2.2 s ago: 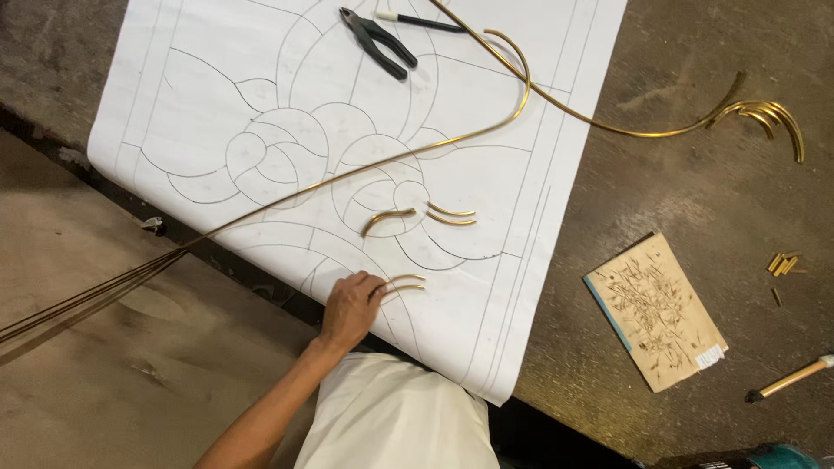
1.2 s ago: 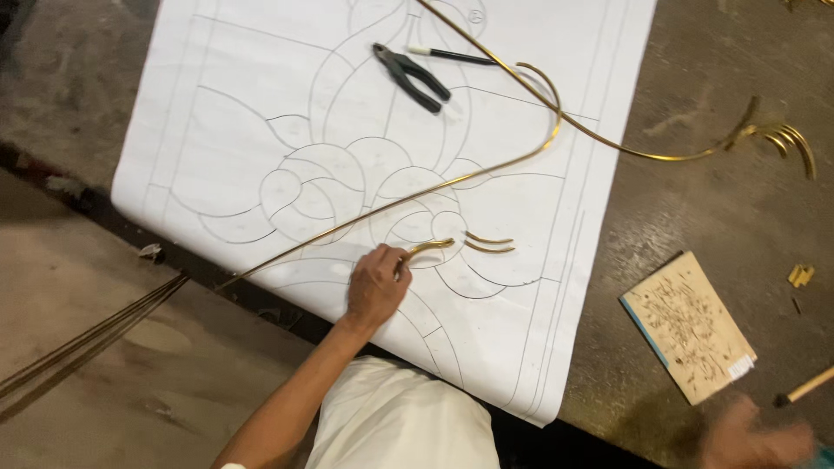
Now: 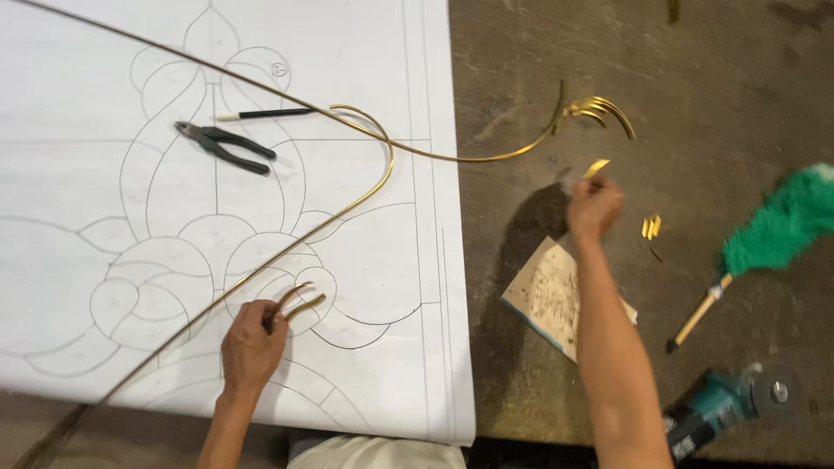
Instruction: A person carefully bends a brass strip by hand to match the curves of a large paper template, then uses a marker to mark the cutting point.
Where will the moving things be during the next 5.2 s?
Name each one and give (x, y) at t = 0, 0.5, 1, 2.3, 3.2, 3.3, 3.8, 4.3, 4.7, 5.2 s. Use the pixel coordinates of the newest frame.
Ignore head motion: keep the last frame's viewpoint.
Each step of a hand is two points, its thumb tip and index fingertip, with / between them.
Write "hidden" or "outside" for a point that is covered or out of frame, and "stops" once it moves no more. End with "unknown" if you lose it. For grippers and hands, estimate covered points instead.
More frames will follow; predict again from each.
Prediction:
long brass strip with hooked end: (293, 245) (293, 245) (293, 245) (293, 245) (293, 245) (293, 245) (293, 245) (293, 245) (303, 269) (312, 260)
pair of short curved brass pieces: (289, 296) (284, 365) (316, 387) (453, 313) (536, 264) (543, 262) (593, 146) (584, 161) hidden hidden
pair of short curved brass pieces: (594, 169) hidden hidden (592, 126) (592, 126) (592, 126) (592, 126) (592, 126) hidden hidden
stacked short arched brass pieces: (305, 306) (305, 306) (291, 316) (619, 170) (589, 129) (589, 129) (589, 129) (589, 129) hidden hidden
left hand: (276, 319)/(275, 311) (293, 381)/(291, 372) (329, 395)/(325, 387) (417, 340)/(420, 332) (494, 289)/(496, 279) (501, 281)/(502, 273) (431, 338)/(420, 311) (241, 338)/(210, 320) (233, 352)/(240, 348) (229, 401)/(219, 371)
right hand: (587, 187)/(584, 184) (607, 151)/(626, 151) (314, 318)/(299, 301) (650, 180)/(646, 179) (522, 291)/(513, 271) (531, 278)/(520, 271) (608, 155)/(610, 153) (407, 246)/(406, 234) (261, 335)/(278, 316) (250, 314)/(252, 287)

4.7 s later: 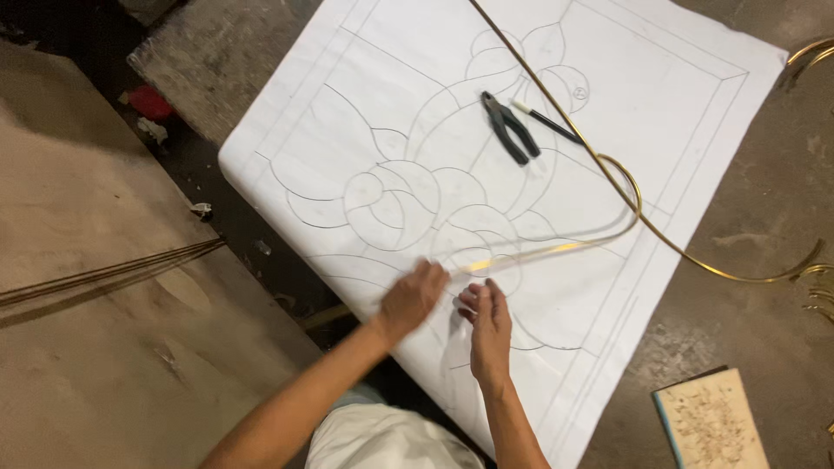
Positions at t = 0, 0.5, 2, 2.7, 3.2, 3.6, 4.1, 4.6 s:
long brass strip with hooked end: (515, 258) (552, 257) (470, 267) (417, 262) (420, 251) (412, 246) (416, 244) (423, 240)
left hand: (435, 284)/(441, 285) (440, 321)/(442, 293) (364, 161)/(363, 153) (389, 152)/(395, 154) (388, 152)/(395, 152) (390, 147)/(399, 148) (391, 144)/(401, 145) (386, 143)/(394, 145)
right hand: (485, 288)/(488, 282) (527, 270)/(529, 251) (460, 253)/(471, 242) (414, 258)/(418, 254) (419, 247)/(421, 242) (411, 249)/(415, 245) (415, 252)/(420, 248) (423, 248)/(428, 243)

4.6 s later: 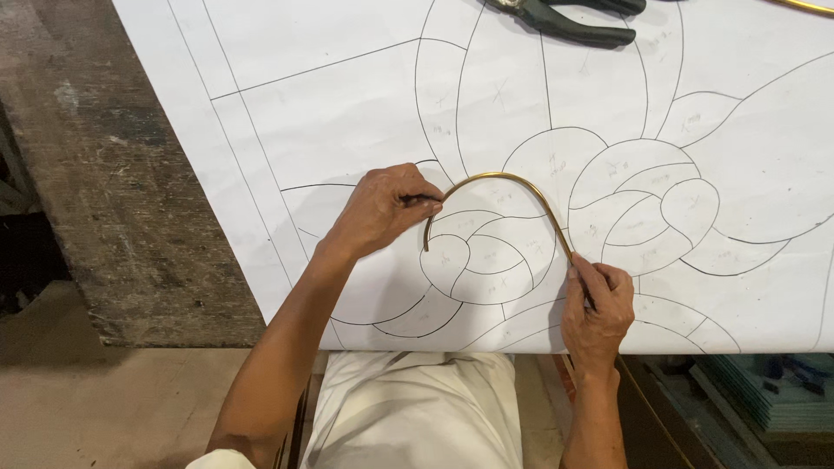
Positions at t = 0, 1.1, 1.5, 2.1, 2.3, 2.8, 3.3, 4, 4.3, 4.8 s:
long brass strip with hooked end: (580, 274) (585, 270) (591, 269) (595, 272) (596, 270) (598, 270) (599, 274) (595, 274) (597, 274) (604, 272)
left hand: (434, 209)/(445, 201) (436, 210)/(447, 202) (438, 210)/(447, 201) (440, 209)/(450, 200) (445, 206)/(451, 195) (448, 207)/(476, 180) (533, 186)/(514, 175) (527, 180)/(509, 180) (527, 178)/(512, 177) (509, 177)/(518, 174)
right hand: (575, 269)/(573, 257) (583, 265)/(578, 254) (588, 261)/(581, 248) stops

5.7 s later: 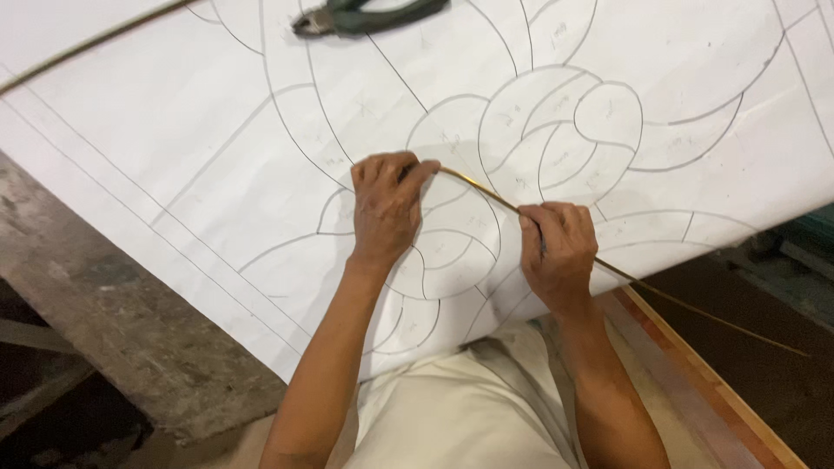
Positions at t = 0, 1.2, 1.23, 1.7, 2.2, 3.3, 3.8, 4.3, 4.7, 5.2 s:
long brass strip with hooked end: (537, 221) (540, 218) (540, 216) (540, 222) (533, 231) (525, 238) (533, 231) (526, 234) (521, 239) (505, 237)
left hand: (420, 178)/(436, 167) (412, 173)/(437, 168) (413, 173)/(436, 168) (459, 183)/(436, 167) (455, 177)/(425, 176) (464, 182)/(425, 181) (408, 195)/(390, 171) (385, 229)/(381, 201) (376, 228)/(378, 200) (369, 227)/(376, 199)
right hand: (525, 212)/(521, 211) (526, 210)/(525, 207) (525, 211)/(525, 209) (526, 216)/(526, 212) (523, 221)/(521, 219) (521, 224)/(519, 224) (520, 223)/(518, 221) (520, 224)/(514, 222) (510, 226)/(510, 226) (504, 227)/(504, 228)

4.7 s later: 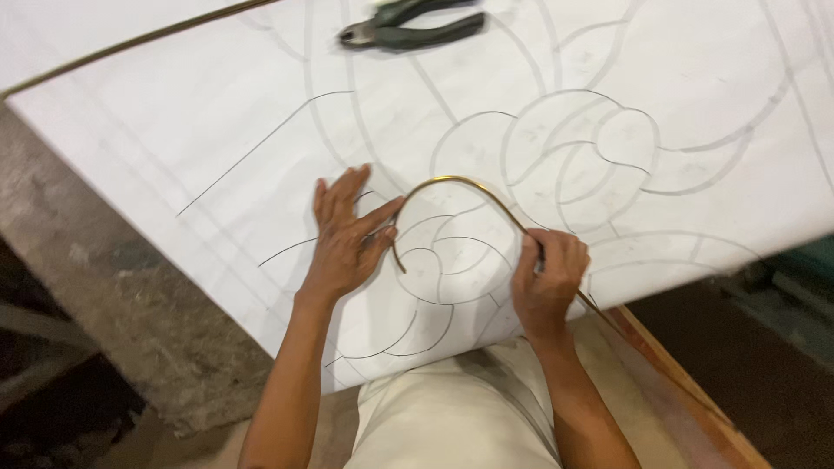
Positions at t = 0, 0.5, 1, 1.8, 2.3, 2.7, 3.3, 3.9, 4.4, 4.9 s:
long brass strip with hooked end: (538, 248) (524, 245) (521, 247) (521, 250) (522, 249) (530, 248) (532, 248) (536, 248) (546, 239) (545, 238)
left hand: (399, 228)/(404, 202) (392, 227)/(402, 200) (391, 226)/(402, 202) (392, 223)/(403, 200) (396, 223)/(403, 195) (396, 222)/(408, 199) (394, 223)/(406, 200) (464, 187)/(459, 171) (458, 186)/(460, 172) (453, 182)/(460, 171)

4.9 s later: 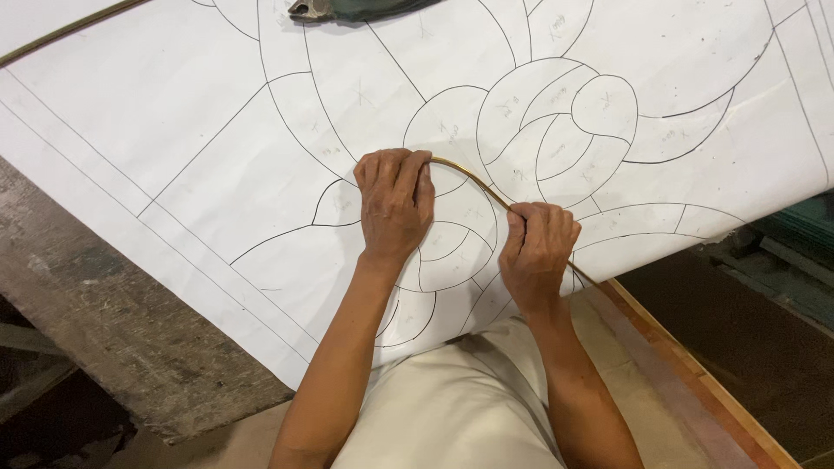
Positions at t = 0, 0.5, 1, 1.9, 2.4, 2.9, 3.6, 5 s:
long brass strip with hooked end: (521, 220) (525, 217) (523, 219) (524, 225) (522, 226) (527, 220) (507, 223) (503, 223)
left hand: (423, 167)/(430, 155) (421, 166)/(429, 153) (441, 168)/(430, 152) (455, 165)/(435, 166) (451, 163)/(436, 165) (379, 207)/(373, 182) (368, 213)/(372, 191) (370, 214)/(374, 189)

